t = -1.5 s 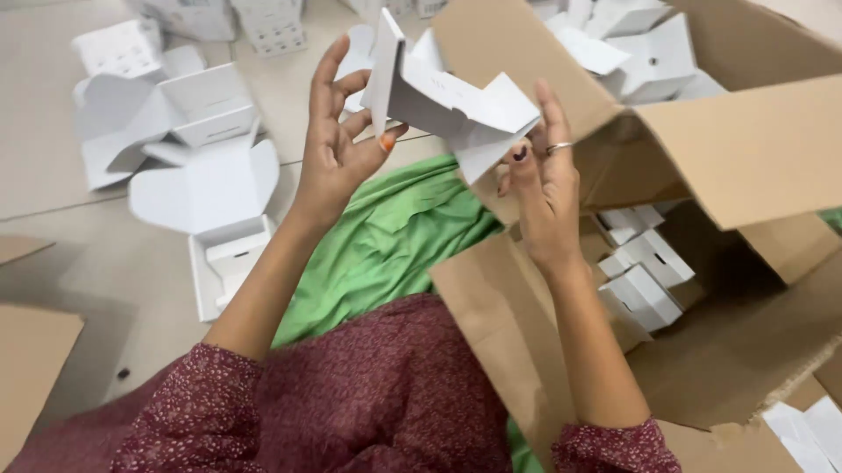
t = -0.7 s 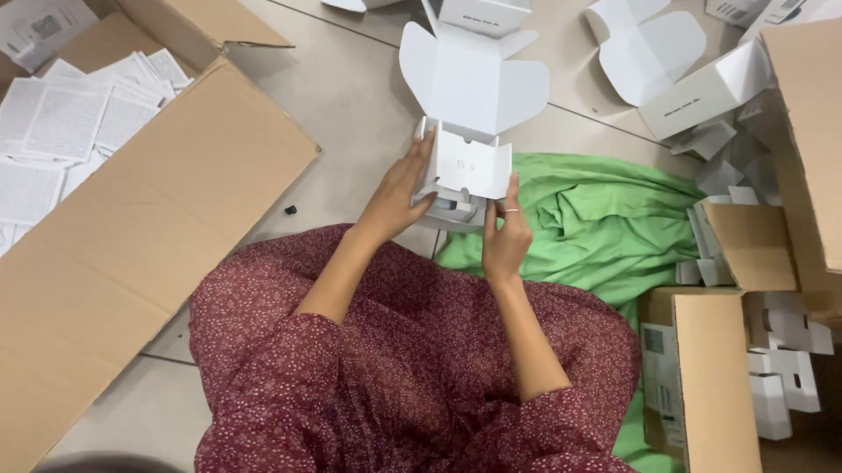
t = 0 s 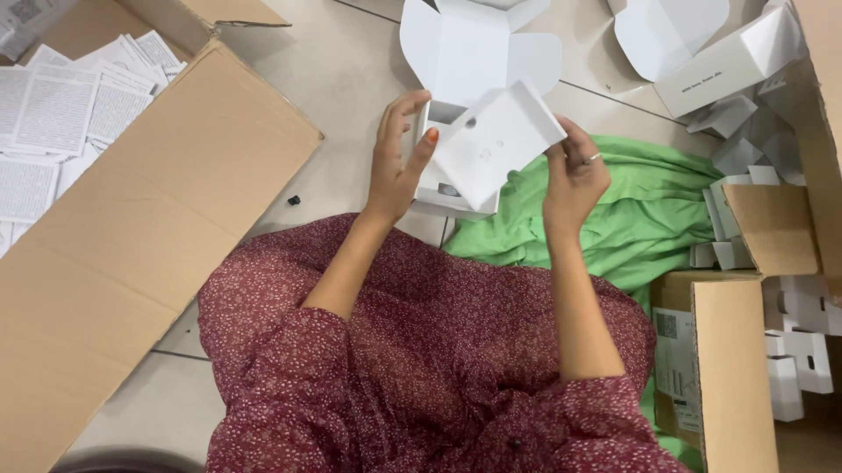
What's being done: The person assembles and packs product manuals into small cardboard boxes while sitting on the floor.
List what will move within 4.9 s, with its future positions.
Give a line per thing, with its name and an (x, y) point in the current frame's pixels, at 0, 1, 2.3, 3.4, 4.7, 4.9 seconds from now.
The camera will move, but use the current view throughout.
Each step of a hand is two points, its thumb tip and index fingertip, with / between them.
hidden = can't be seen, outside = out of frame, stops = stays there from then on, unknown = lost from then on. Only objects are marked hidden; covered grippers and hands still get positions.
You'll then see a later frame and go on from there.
white folded cardboard insert: (495, 142) (478, 160) (482, 150) (451, 158) stops
left hand: (435, 135)/(430, 102) (440, 154)/(448, 157) (408, 179)/(411, 166) (419, 139)/(403, 110) (416, 157)/(412, 108) (416, 160)/(415, 112)
right hand: (555, 140)/(567, 116) (511, 151)/(522, 131) (502, 150)/(506, 141) (491, 152)/(492, 140) (488, 156)/(497, 146) (487, 160)/(501, 141)

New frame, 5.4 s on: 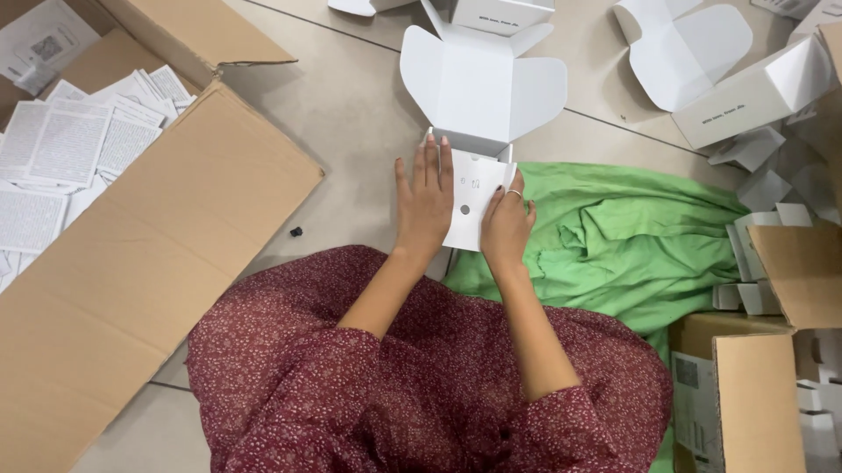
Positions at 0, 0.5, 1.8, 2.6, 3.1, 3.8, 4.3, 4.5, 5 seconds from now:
white folded cardboard insert: (467, 196) (465, 197) (450, 197) (452, 181) (454, 180) (453, 173) (463, 167) (466, 167) (466, 176)
left hand: (443, 189)/(440, 143) (443, 190)/(436, 151) (438, 262)/(417, 162) (419, 193)/(428, 169) (417, 182)/(420, 168) (410, 174)/(407, 145) (439, 188)/(409, 143) (439, 176)/(408, 140) (416, 179)/(426, 135)
right hand: (499, 191)/(516, 167) (499, 193)/(518, 168) (465, 257)/(497, 173) (472, 218)/(495, 164) (481, 203)/(499, 164) (486, 200)/(493, 174) (479, 207)/(506, 182) (478, 207)/(508, 181) (559, 86)/(611, 88)

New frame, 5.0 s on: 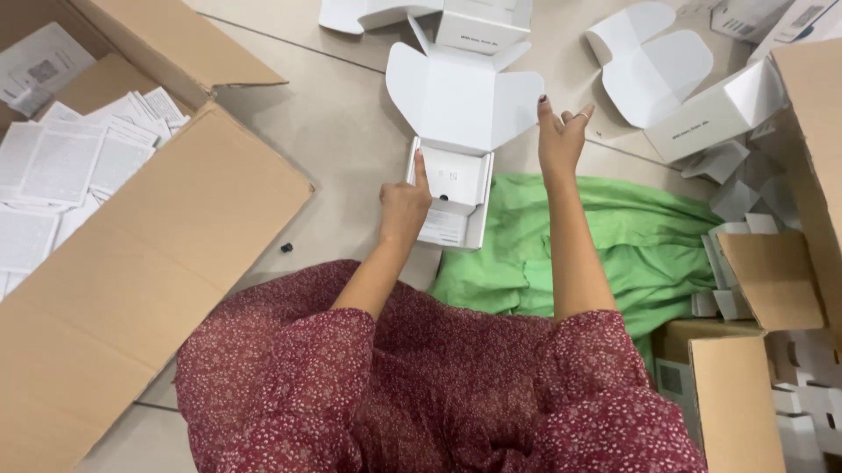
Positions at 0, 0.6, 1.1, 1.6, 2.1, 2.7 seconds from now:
white folded cardboard insert: (449, 181) (449, 181) (440, 210) stops
small white box with hinged lid: (449, 188) (456, 201) (444, 211) stops
left hand: (407, 194)/(415, 152) (437, 216)/(423, 163) (406, 181)/(409, 175) (403, 191)/(406, 178) (408, 190)/(407, 176) (416, 192)/(408, 177)
right hand: (540, 104)/(591, 104) (533, 167)/(587, 119) (488, 231)/(512, 204) (481, 221)/(477, 234) stops

